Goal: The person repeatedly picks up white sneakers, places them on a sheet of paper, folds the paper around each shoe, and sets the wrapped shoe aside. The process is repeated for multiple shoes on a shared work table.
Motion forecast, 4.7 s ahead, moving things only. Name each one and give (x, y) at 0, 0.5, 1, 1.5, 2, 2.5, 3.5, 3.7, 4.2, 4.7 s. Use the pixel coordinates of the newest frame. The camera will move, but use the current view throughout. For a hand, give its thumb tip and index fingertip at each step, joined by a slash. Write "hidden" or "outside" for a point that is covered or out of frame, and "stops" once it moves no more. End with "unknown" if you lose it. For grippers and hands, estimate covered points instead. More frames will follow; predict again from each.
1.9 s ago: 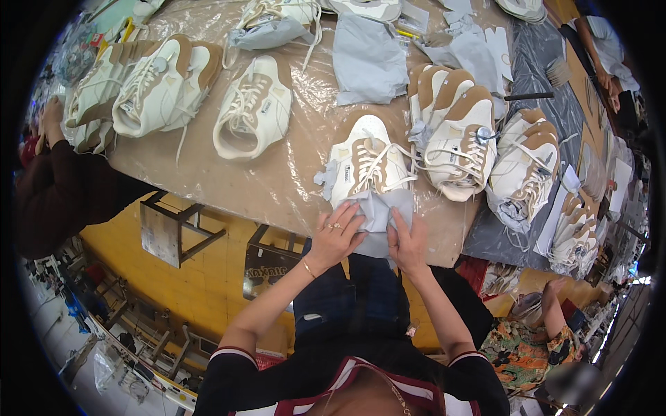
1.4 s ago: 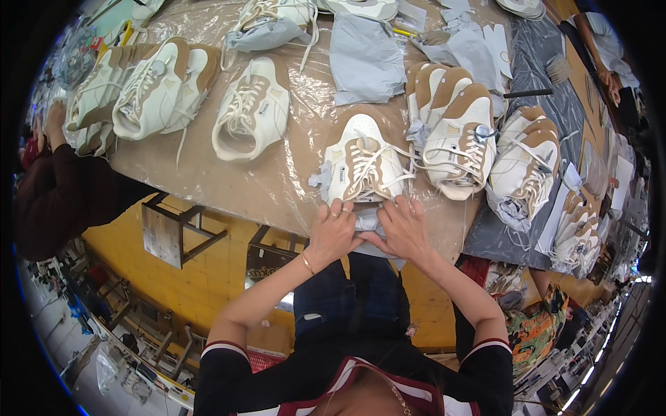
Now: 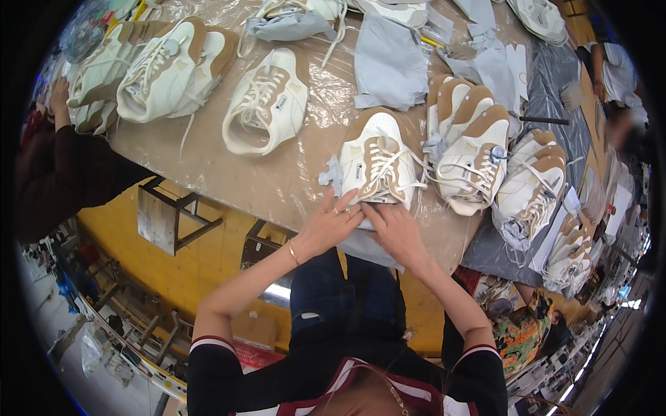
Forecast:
white and tan sneaker: (379, 166) (371, 175) (372, 173) (360, 184) (368, 173) (377, 156) (423, 139) (417, 139) (410, 126) (292, 5)
pale gray wrapping sheet: (366, 241) (350, 222) (337, 224) (341, 230) (351, 211) (363, 183) (440, 160) (434, 157) (404, 125) (259, 39)
left hand: (349, 222)/(360, 212) (336, 219)/(352, 207) (331, 237)/(333, 231) (302, 206)/(331, 193) (321, 185)/(347, 177) (343, 211)/(362, 189) (400, 191)/(399, 175) (393, 195)/(388, 178) (402, 184)/(405, 162) (282, 153)/(275, 138)
right hand: (377, 232)/(369, 213) (366, 242)/(356, 218) (365, 239)/(359, 216) (357, 249)/(349, 225) (345, 231)/(367, 192) (369, 197)/(389, 164) (474, 147)/(468, 132) (471, 150)/(469, 137) (424, 123)/(426, 109) (255, 44)/(254, 26)

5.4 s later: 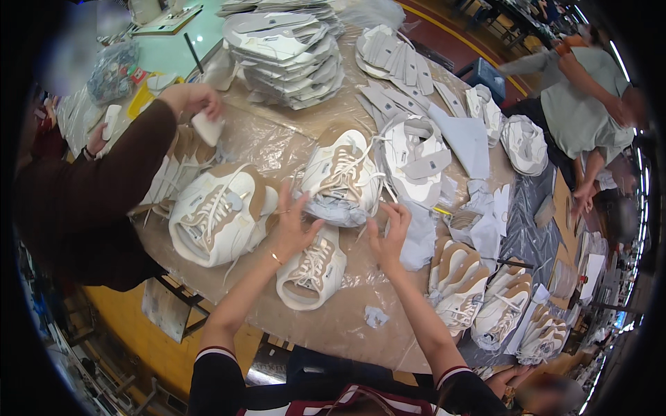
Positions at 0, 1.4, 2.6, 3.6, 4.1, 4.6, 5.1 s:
pale gray wrapping sheet: (336, 210) (321, 206) (338, 205) stops
white and tan sneaker: (312, 268) (312, 268) (332, 284) (372, 321) stops
pale gray wrapping sheet: (465, 142) (465, 142) (465, 142) (461, 140) (425, 163) (355, 346) (356, 363)
left hand: (315, 213)/(304, 189) (314, 216)/(309, 207) (284, 292)/(278, 277) (305, 302)/(296, 291) (326, 273)/(330, 266) (328, 332)/(325, 317) (327, 356)/(326, 351)
right hand: (366, 220)/(380, 203) (325, 214)/(333, 213) (396, 329)/(395, 322) (460, 159)/(468, 163) (419, 216)/(420, 209) (384, 364)/(377, 359) (381, 345)/(391, 321)

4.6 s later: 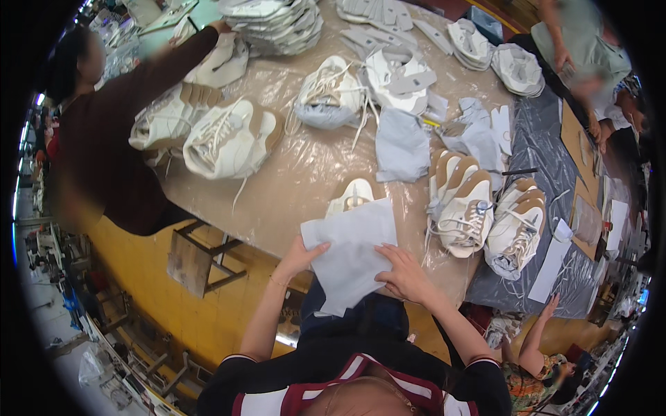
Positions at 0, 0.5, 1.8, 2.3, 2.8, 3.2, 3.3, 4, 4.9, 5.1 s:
white and tan sneaker: (355, 198) (355, 198) (351, 224) (353, 219) (349, 224) (350, 226) (351, 230) (351, 231) (348, 233) (345, 233)
pale gray wrapping sheet: (351, 253) (354, 277) (351, 286) (354, 285) (346, 279) (350, 286) (350, 290) (350, 287) (346, 264) (336, 261)
left hand: (327, 246)/(326, 234) (328, 276)/(329, 272) (353, 270)/(342, 249) (349, 263)/(350, 253) (351, 287)/(343, 275) (337, 260)/(326, 255) (343, 253)/(337, 250) (338, 262)/(329, 255) (332, 250)/(342, 241) (330, 256)/(323, 248)
right hand: (389, 286)/(381, 279) (385, 264)/(395, 239) (356, 272)/(370, 251) (358, 267)/(360, 253) (349, 270)/(346, 252) (354, 269)/(348, 250) (355, 268)/(349, 248) (345, 266)/(346, 247) (350, 272)/(353, 258) (344, 269)/(348, 254)

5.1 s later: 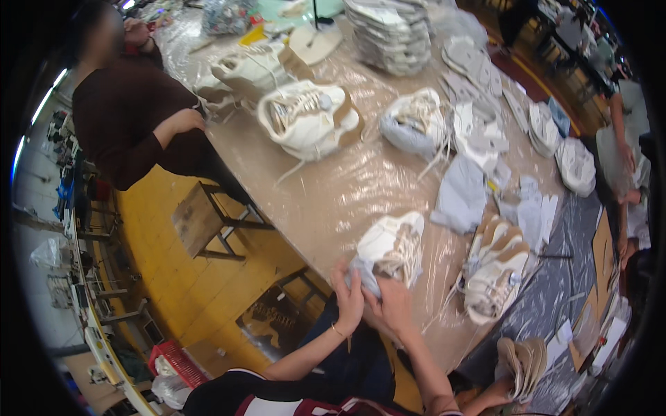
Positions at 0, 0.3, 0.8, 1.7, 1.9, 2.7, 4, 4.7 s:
white and tan sneaker: (391, 250) (394, 245) (391, 250) (414, 234) (417, 231) (410, 241) (440, 228) (446, 233)
pale gray wrapping sheet: (364, 277) (354, 285) (368, 282) (394, 273) (399, 272) (385, 274) (427, 259) (450, 264)
left hand: (354, 273)/(349, 262) (349, 318)/(338, 296) (345, 260)/(371, 259) (380, 252)/(377, 253) (383, 262)/(380, 260) (357, 270)/(354, 264) (402, 244)/(402, 233) (410, 266)/(413, 266)
right hand: (364, 290)/(374, 276) (363, 285)/(375, 271) (365, 296)/(376, 280) (411, 272)/(413, 268) (415, 270)/(417, 267) (391, 279)/(404, 270) (447, 250)/(436, 250) (489, 259)/(470, 240)

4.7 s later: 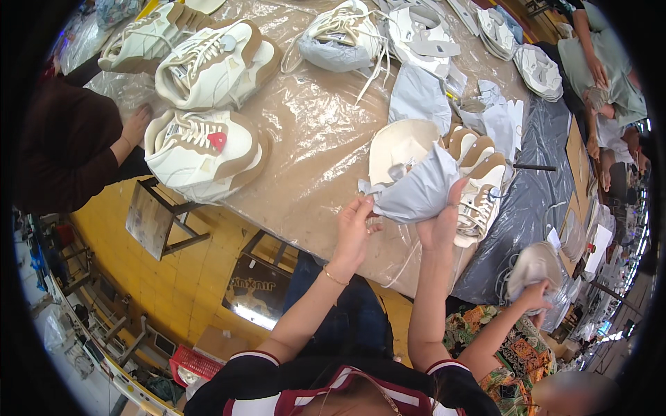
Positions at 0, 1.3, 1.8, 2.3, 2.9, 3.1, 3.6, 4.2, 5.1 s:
white and tan sneaker: (406, 156) (392, 149) (387, 164) (407, 134) outside outside outside (347, 55) (539, 260)
pale gray wrapping sheet: (418, 190) (357, 182) (368, 201) (377, 202) (311, 34) (316, 30) (325, 42) (274, 93) (486, 287)
stack of sneakers with gray paper: (338, 43) (338, 43) (338, 43) (338, 43) (338, 43) (338, 43) (336, 46) (329, 81) (517, 245)
left hand: (373, 201)/(376, 200) (382, 213)/(377, 185) (340, 175)/(358, 177) (335, 160)/(371, 164) (297, 25)/(308, 32) (297, 27)/(310, 31) (287, 71)/(311, 76) (226, 91)/(272, 93) (493, 244)/(493, 265)
right hand: (464, 180)/(435, 159) (372, 168)/(371, 178) (369, 206)/(383, 207) (381, 216)/(400, 219) (303, 51)/(316, 42) (306, 44)/(319, 28) outside/(363, 8) (363, 51)/(365, 71) (526, 215)/(518, 212)

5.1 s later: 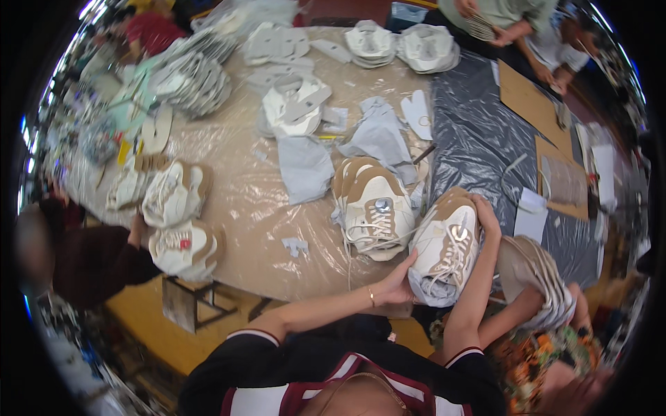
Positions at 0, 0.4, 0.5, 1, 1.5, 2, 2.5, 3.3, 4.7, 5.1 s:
white and tan sneaker: (447, 248) (464, 187) (466, 192) (457, 200) stops
pale gray wrapping sheet: (432, 288) (467, 226) stops
stack of sneakers with gray paper: (444, 237) (457, 180) (458, 181) (452, 188) stops
sneaker stack with red tag: (185, 250) (185, 250) (185, 250) (185, 250) (185, 250) (185, 250) (185, 250) (185, 250) (199, 250) (223, 262)
left hand: (415, 247)/(439, 263) (446, 200)/(458, 216) (449, 200)/(453, 215) (374, 275)/(384, 279) (312, 271)/(326, 270) (288, 271)/(301, 272) (70, 369)/(83, 366) outside (161, 236)/(181, 235) (181, 263)/(202, 255)
right hand: (473, 196)/(465, 197) (476, 143)/(475, 147) (472, 144)/(474, 145) (438, 195)/(431, 177) unknown

